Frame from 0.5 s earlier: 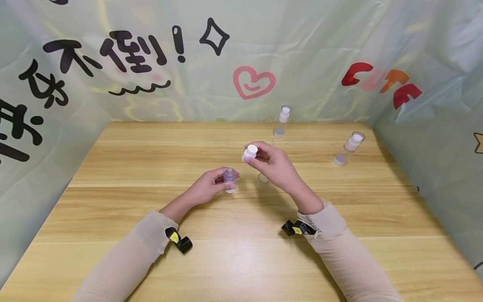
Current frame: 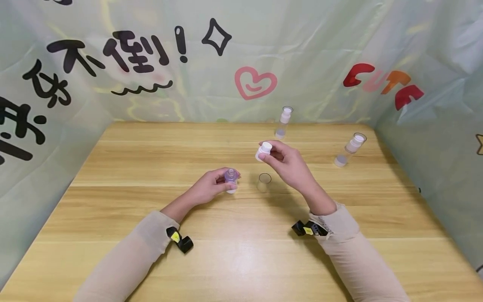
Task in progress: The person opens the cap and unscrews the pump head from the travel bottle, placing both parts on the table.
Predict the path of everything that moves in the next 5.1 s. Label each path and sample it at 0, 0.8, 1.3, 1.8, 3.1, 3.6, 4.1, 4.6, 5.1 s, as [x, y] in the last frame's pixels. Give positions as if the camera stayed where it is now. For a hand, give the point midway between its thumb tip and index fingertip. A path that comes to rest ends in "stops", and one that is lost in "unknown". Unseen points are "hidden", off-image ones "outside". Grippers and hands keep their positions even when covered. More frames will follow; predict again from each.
white pump head: [264, 151] [281, 159] [285, 166] [289, 172] [291, 181] stops
right hand: [263, 151] [282, 161] [286, 166] [291, 170] [292, 179] stops

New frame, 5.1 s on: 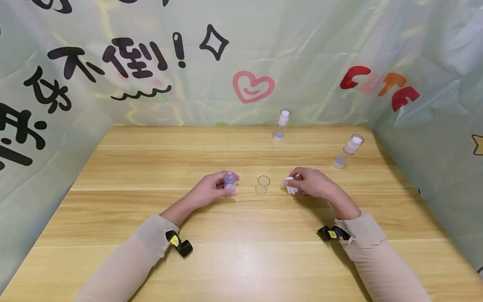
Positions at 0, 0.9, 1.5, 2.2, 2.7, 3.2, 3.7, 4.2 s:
right hand: [291, 181] [296, 173] [319, 148] [351, 136] [364, 135] [358, 136] [356, 144] [356, 148]

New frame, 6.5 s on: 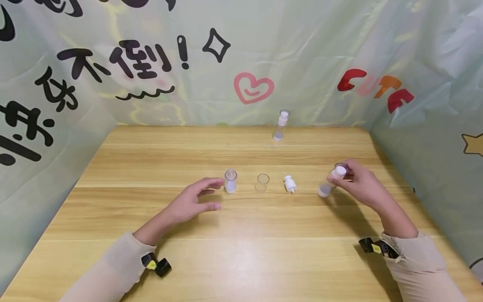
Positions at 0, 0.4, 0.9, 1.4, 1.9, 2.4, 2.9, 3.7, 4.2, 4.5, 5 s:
clear travel bottle: [328, 188] [319, 193] [308, 196] [301, 198] [294, 200] [284, 200] [272, 203] [263, 202] [259, 203] [255, 205] [245, 206]
clear plastic cap: [340, 170] [331, 175] [318, 179] [311, 180] [303, 181] [291, 183] [278, 184] [267, 184] [261, 186] [257, 187] [246, 188]
white pump head: [338, 173] [330, 179] [316, 182] [310, 184] [302, 184] [291, 185] [277, 187] [266, 187] [261, 188] [257, 190] [246, 191]
left hand: [226, 195] [231, 201] [238, 203] [251, 202] [265, 203] [273, 203] [276, 198] [273, 201] [267, 201] [263, 202] [256, 202]
right hand: [337, 176] [329, 182] [316, 187] [309, 189] [302, 190] [289, 192] [275, 193] [264, 193] [259, 193] [254, 191] [243, 193]

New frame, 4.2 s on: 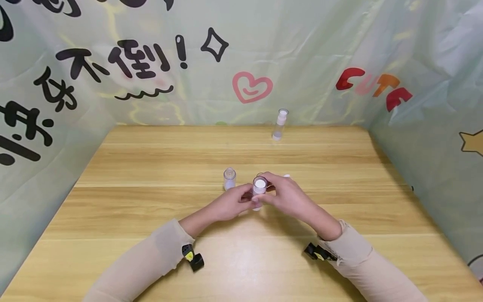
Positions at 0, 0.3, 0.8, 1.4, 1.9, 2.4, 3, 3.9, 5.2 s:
clear travel bottle: [257, 202] [253, 204] [244, 205] [233, 206] [230, 207] stops
clear plastic cap: [260, 185] [255, 186] [244, 187] [232, 188] [228, 189] [227, 186] [227, 185] [230, 176] [260, 178]
white pump head: [260, 187] [255, 189] [244, 190] [232, 190] stops
left hand: [265, 200] [261, 201] [254, 201] [245, 199] [239, 202] stops
right hand: [257, 192] [253, 190] [241, 192] [229, 190] [224, 192] [224, 189] [224, 189] [227, 178] [256, 181]

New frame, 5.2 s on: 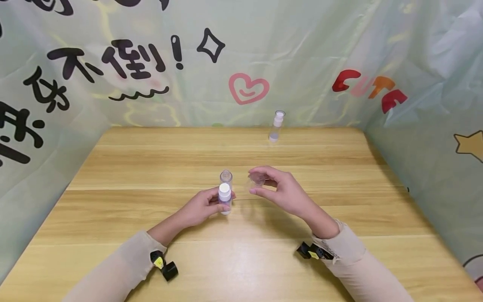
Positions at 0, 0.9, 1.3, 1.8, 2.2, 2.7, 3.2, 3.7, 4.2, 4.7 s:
clear plastic cap: [257, 180] [267, 190] [267, 194] [263, 202] [262, 204] [261, 205] [260, 208] [260, 208] [260, 208] hidden
right hand: [253, 183] [264, 195] [265, 199] [263, 205] [262, 206] [262, 206] [261, 200] [255, 190] [239, 184] [230, 188]

